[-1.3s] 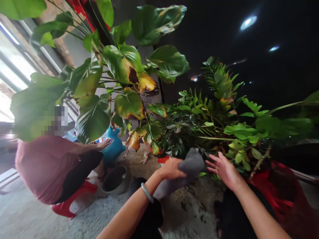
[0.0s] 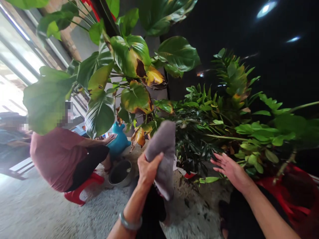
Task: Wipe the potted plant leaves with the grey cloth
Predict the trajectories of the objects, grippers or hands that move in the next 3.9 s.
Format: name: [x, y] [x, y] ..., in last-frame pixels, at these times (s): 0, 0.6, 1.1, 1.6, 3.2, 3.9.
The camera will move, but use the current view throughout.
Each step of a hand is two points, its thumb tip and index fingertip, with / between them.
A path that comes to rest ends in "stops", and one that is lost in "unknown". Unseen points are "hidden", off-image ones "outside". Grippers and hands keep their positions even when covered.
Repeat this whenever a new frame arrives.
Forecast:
grey cloth: [163, 155] [164, 167] [173, 183] [202, 171] [218, 179] [225, 172]
left hand: [162, 154]/[159, 151] [165, 161]/[161, 158] [175, 170]/[172, 169] [197, 169]/[195, 163] unknown
right hand: [220, 155]/[214, 154] [219, 156]/[214, 155] [218, 157]/[213, 155] [219, 156]/[216, 157] [216, 173]/[214, 170] [226, 153]/[221, 153]

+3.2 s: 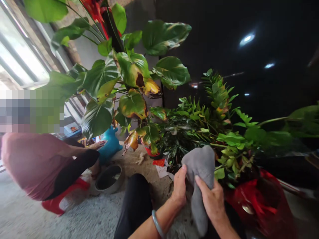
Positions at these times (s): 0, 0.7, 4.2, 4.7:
grey cloth: [200, 179] [206, 173] [161, 182] [164, 190]
right hand: [198, 174]/[198, 172] [206, 156]/[204, 157] [162, 173]/[158, 170] [162, 177]/[162, 177]

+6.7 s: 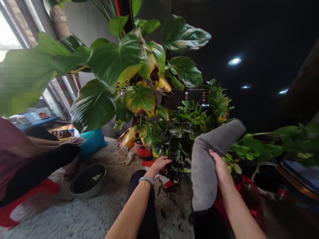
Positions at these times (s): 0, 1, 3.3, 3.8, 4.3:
grey cloth: [207, 162] [183, 202] [167, 159] [211, 171] [208, 170]
left hand: [172, 161]/[170, 161] [156, 164]/[156, 162] unknown
right hand: [207, 151]/[204, 153] [184, 188]/[179, 191] [168, 152]/[164, 152] [212, 150]/[208, 150] [208, 157]/[207, 157]

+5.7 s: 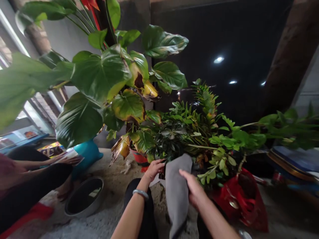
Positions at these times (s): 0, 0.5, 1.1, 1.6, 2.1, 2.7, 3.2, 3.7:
grey cloth: [177, 191] [186, 174] [175, 190] [178, 187] [185, 165] [189, 196] [169, 174] [164, 160]
left hand: [167, 164]/[168, 162] [168, 166]/[169, 163] [164, 167]/[166, 165] [168, 168]/[170, 165] [168, 169]/[170, 164] [157, 168]/[155, 165] [149, 157]/[149, 152] [161, 152]/[160, 156]
right hand: [180, 169]/[179, 171] [187, 155]/[184, 158] [178, 167]/[177, 170] [180, 162]/[177, 166] [186, 155]/[184, 157] [188, 171]/[186, 175] [168, 166]/[168, 167] [163, 159]/[164, 160]

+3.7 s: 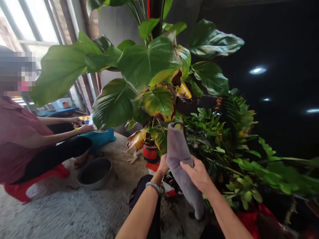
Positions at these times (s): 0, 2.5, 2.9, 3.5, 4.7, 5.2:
grey cloth: [182, 167] [234, 184] [215, 215] [232, 181] [219, 172] [210, 196]
left hand: [176, 155]/[173, 159] [172, 154]/[171, 158] [182, 165]/[180, 166] [184, 169]/[181, 170] [178, 172]/[176, 173] [179, 171]/[176, 172]
right hand: [182, 166]/[181, 167] [237, 170]/[226, 170] [217, 197]/[211, 197] [226, 178]/[225, 179] [218, 168]/[215, 168] [213, 179]/[209, 178]

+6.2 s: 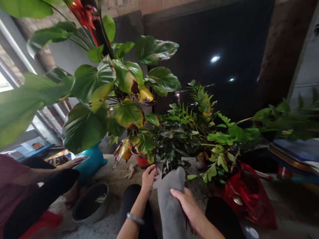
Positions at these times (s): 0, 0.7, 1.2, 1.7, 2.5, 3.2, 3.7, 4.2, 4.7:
grey cloth: [171, 202] [168, 196] [158, 192] [142, 144] [146, 174] [140, 149] [141, 163] [144, 169] [147, 174]
left hand: [159, 167]/[157, 166] [168, 196]/[163, 192] [161, 191]/[151, 190] [144, 145]/[141, 143] [147, 165]/[145, 163] [140, 148]/[142, 146] [141, 159]/[143, 159] unknown
right hand: [172, 190]/[171, 190] [169, 201]/[163, 192] [181, 160]/[183, 159] [177, 156]/[176, 161] [179, 160]/[179, 163] [180, 160]/[180, 164] [181, 160]/[180, 163] [179, 160]/[181, 165] [178, 162]/[179, 165]

